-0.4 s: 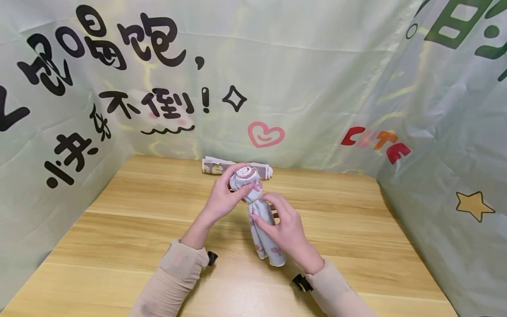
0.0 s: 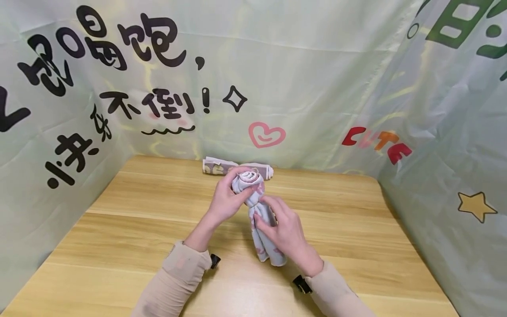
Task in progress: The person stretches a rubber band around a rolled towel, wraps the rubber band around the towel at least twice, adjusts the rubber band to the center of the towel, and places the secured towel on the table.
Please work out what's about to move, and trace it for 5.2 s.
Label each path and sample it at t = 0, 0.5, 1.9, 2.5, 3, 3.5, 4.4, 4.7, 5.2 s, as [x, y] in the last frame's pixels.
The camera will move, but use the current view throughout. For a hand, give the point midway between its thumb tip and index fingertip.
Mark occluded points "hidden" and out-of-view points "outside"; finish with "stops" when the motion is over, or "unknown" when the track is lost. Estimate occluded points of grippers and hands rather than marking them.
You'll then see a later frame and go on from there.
light blue rolled towel with pink flowers: [259, 215] [257, 217] [259, 214] [257, 209] [257, 209] [254, 214] [255, 203] [258, 207] [253, 204]
left hand: [257, 180] [258, 180] [252, 174] [248, 171] [245, 174] [250, 178] [238, 169] [244, 172] [239, 169]

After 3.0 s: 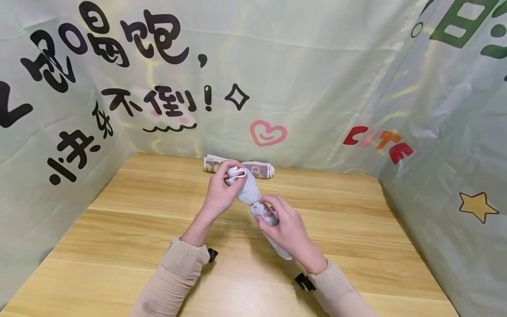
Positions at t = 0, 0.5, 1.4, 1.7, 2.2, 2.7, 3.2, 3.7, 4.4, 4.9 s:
light blue rolled towel with pink flowers: [258, 208] [256, 212] [257, 202] [260, 205] [255, 203] [255, 206] [256, 212] [248, 197] [255, 207] [245, 216]
thin rubber band: [255, 203] [254, 209] [256, 199] [257, 203] [252, 199] [253, 205] [256, 213] [245, 195] [253, 206] [243, 216]
left hand: [247, 173] [252, 176] [240, 167] [246, 170] [241, 168] [247, 172] [246, 173] [229, 162] [229, 188] [218, 205]
right hand: [263, 210] [263, 216] [266, 205] [268, 208] [258, 210] [259, 212] [263, 222] [271, 212] [292, 204] [279, 221]

